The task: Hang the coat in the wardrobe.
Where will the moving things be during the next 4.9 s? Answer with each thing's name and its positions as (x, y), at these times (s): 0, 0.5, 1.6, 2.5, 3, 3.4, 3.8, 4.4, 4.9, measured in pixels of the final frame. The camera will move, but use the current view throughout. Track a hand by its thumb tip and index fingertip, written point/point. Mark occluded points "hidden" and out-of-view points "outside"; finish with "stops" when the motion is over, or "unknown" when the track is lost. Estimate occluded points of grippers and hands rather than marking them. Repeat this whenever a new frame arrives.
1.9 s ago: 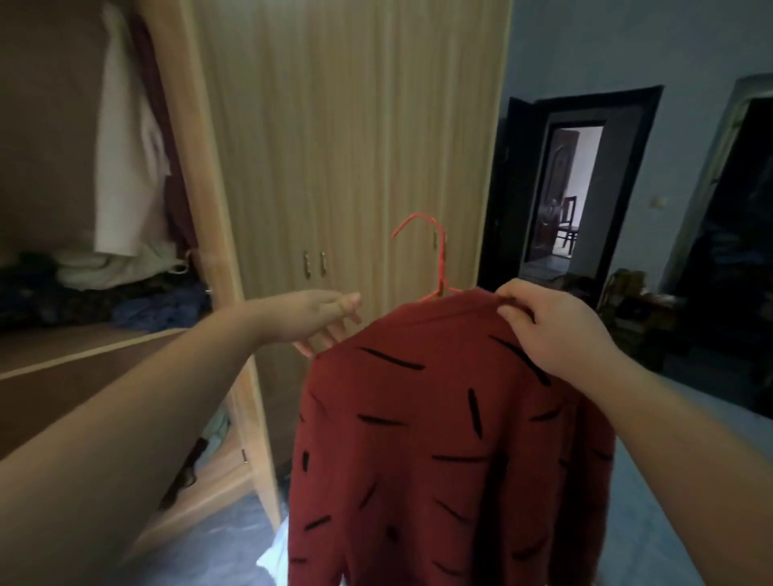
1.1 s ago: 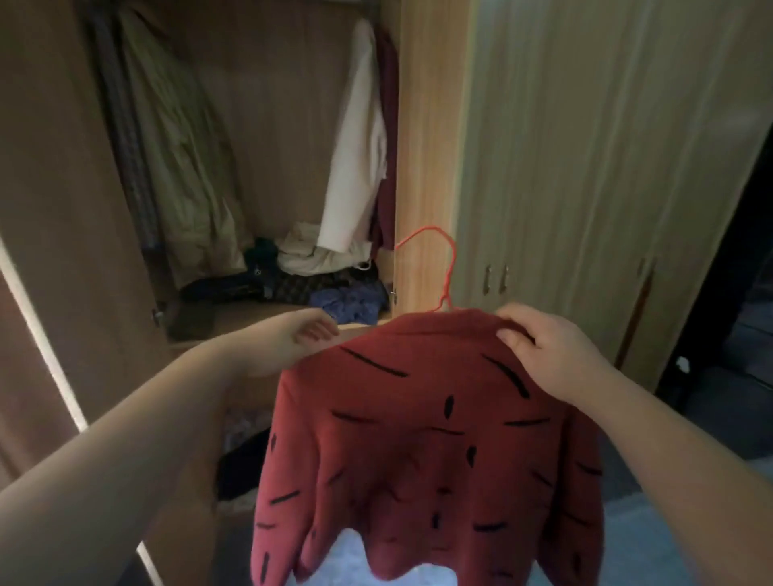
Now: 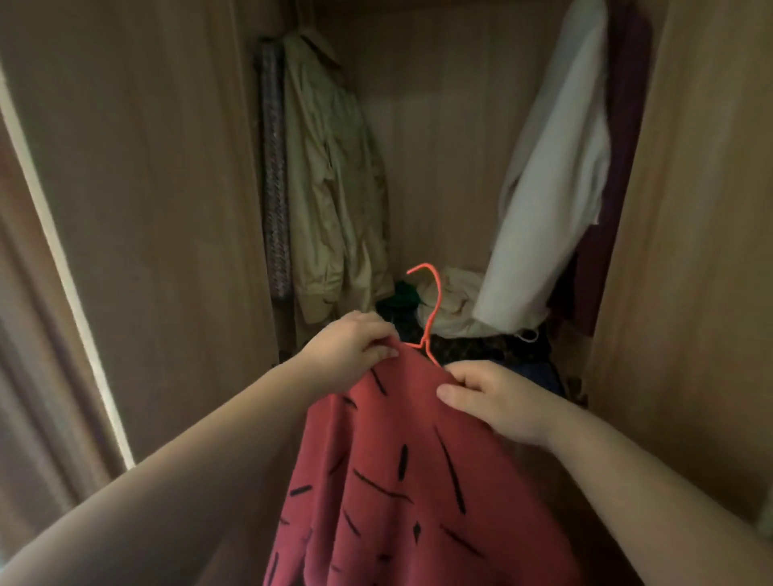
red patterned coat with hanger: (405, 471) (420, 379) (330, 209) (319, 112) (313, 104) (333, 145) (323, 176) (323, 176) hidden
left hand: (394, 353)/(397, 349) (419, 277)/(403, 300) (315, 115)/(296, 119) (319, 14)/(303, 24) (310, 36)/(303, 46) (342, 101)/(345, 79) (381, 215)/(388, 192) (437, 415)/(456, 395) outside
right hand: (433, 388)/(432, 404) (403, 272)/(392, 281) (343, 178)/(366, 149) (337, 82)/(337, 55) (334, 95)/(325, 72) (340, 129)/(342, 103) (399, 221)/(405, 201) (475, 432)/(497, 405) outside

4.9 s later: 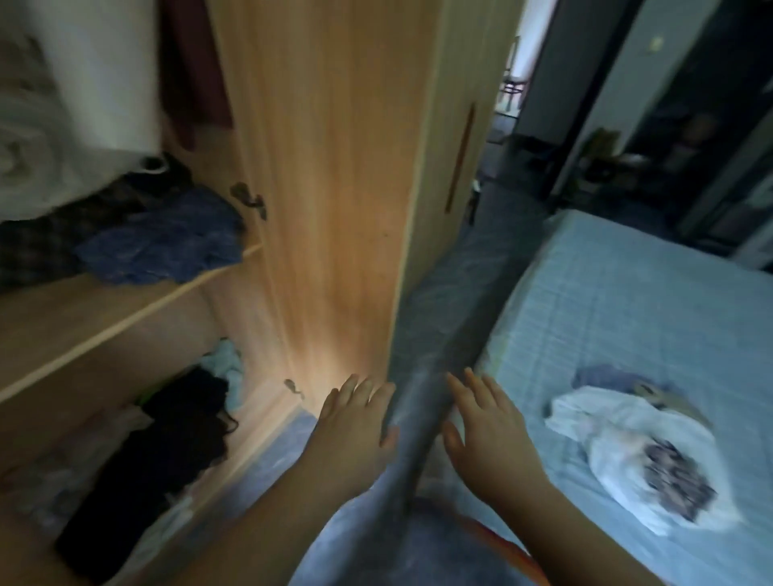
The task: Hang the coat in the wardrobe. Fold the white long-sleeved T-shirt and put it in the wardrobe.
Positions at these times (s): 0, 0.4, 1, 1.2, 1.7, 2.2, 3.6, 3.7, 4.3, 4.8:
white long-sleeved T-shirt: (640, 457) (640, 457) (640, 457) (640, 457) (636, 439) (623, 450) (742, 583) outside outside outside
left hand: (396, 419)/(393, 378) outside/(723, 542) outside outside/(759, 467) (732, 468)/(723, 464) (732, 503)/(728, 501) outside outside outside outside
right hand: (446, 428)/(452, 386) outside outside outside outside (736, 511)/(731, 513) outside outside outside outside

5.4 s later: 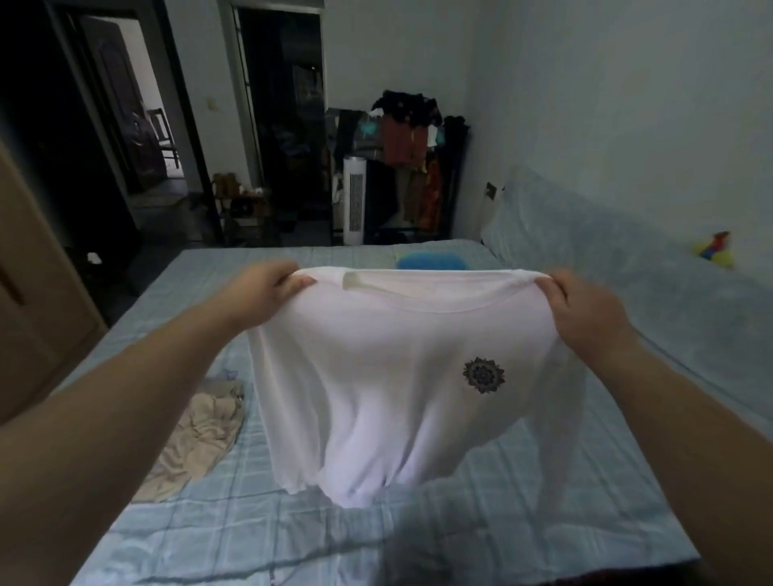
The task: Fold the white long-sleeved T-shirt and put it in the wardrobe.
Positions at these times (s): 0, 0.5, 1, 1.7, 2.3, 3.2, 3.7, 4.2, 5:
white long-sleeved T-shirt: (411, 381) (362, 426) (378, 398) (392, 407) (384, 409) (384, 423) (384, 431) (382, 433) (372, 410)
left hand: (308, 276)/(298, 292) (259, 305)/(266, 312) (293, 301)/(289, 305) (333, 342)/(329, 348) (336, 360)/(332, 359) (364, 387)/(361, 375) (348, 451)/(349, 433) (345, 509)/(347, 485) (261, 487)/(256, 473)
right hand: (541, 277)/(541, 287) (504, 321)/(500, 336) (463, 296)/(481, 312) (424, 342)/(428, 345) (414, 354)/(419, 354) (409, 381)/(412, 369) (430, 445)/(430, 429) (432, 490)/(431, 469) (331, 452)/(323, 439)

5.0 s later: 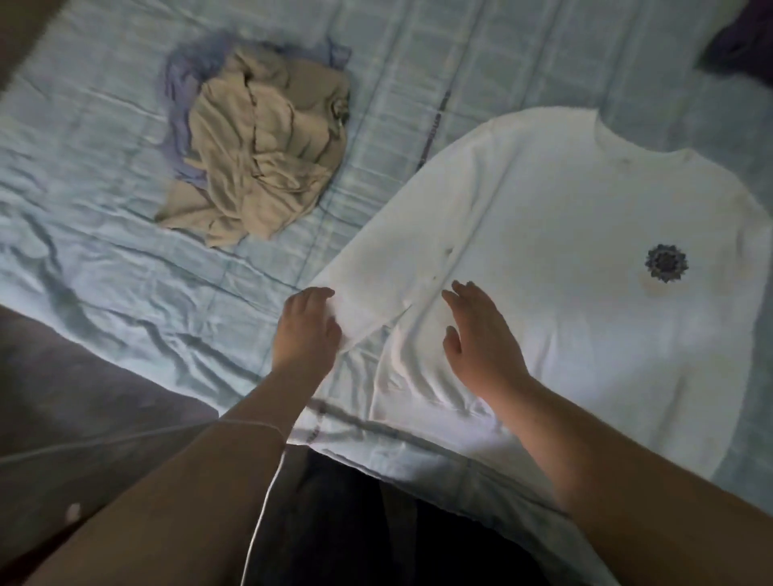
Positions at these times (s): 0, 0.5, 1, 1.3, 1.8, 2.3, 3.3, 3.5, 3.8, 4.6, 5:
white long-sleeved T-shirt: (568, 296) (499, 280) (404, 214) (424, 192) (386, 190) (533, 244) (582, 307) (583, 308) (595, 321) (642, 323) (665, 313)
left hand: (330, 321)/(329, 293) (297, 325)/(304, 324) (165, 146)/(180, 152) (180, 171)/(186, 156) (174, 162)/(184, 164) (331, 185)/(352, 159) (583, 287)/(628, 252) (601, 300)/(631, 261) (633, 326)/(670, 296) outside/(772, 406) outside
right hand: (454, 328)/(449, 294) (337, 306)/(343, 278) (262, 179)/(289, 142) (251, 181)/(269, 149) (236, 168)/(233, 146) (401, 172)/(400, 176) (753, 295)/(742, 297) (757, 307)/(751, 306) (766, 413)/(768, 399) outside outside

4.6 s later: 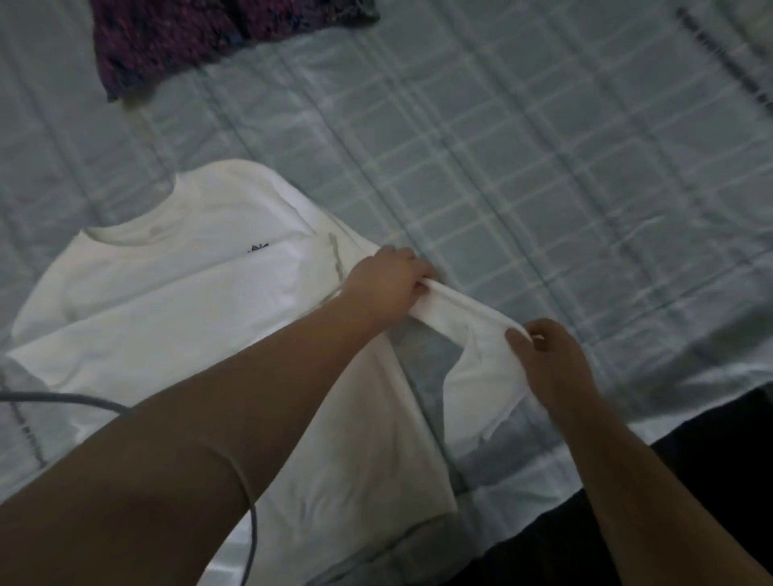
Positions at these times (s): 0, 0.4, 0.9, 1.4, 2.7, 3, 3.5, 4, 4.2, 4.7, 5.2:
white long-sleeved T-shirt: (254, 356) (251, 335) (251, 313) (273, 282) (236, 312) (219, 337) (192, 374) (210, 377) (216, 378) (217, 391) (232, 383)
left hand: (422, 285)/(425, 277) (443, 278)/(447, 250) (437, 250)/(437, 242) (453, 205)/(456, 167) (411, 200)/(412, 201) (254, 205)/(259, 200) (40, 357)/(38, 349) (65, 391)/(58, 406) (70, 396)/(54, 403) (132, 503)/(102, 489) outside
right hand: (508, 332)/(518, 342) (548, 279)/(552, 272) (594, 297)/(594, 279) (655, 217)/(670, 230) (469, 227)/(474, 200) (353, 239)/(368, 201) (189, 318)/(190, 274) (215, 335)/(211, 295) (218, 335)/(214, 296) (331, 390)/(338, 342) (409, 462)/(427, 437)

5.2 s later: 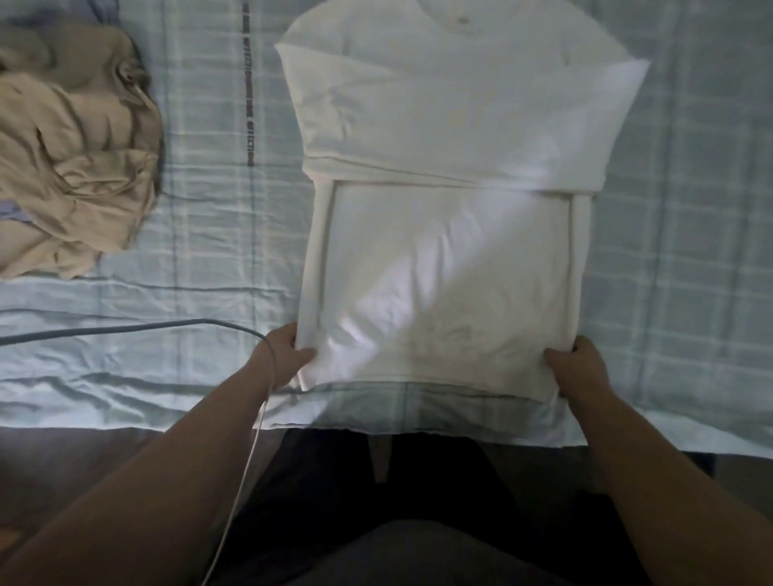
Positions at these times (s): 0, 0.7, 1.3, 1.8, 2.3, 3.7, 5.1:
white long-sleeved T-shirt: (447, 205) (449, 227) (452, 222) (459, 142) (462, 114) (456, 119) (483, 101)
left hand: (313, 353)/(313, 338) (304, 405)/(312, 396) (309, 344)/(319, 335) (294, 125)/(306, 125) (312, 13)/(313, 15) (347, 156)/(339, 122) (655, 103)/(616, 75)
right hand: (548, 352)/(560, 345) (580, 391)/(573, 391) (580, 376)/(581, 360) (655, 167)/(649, 156) (640, 45)/(623, 62) (582, 159)/(597, 132) (599, 194)/(613, 195)

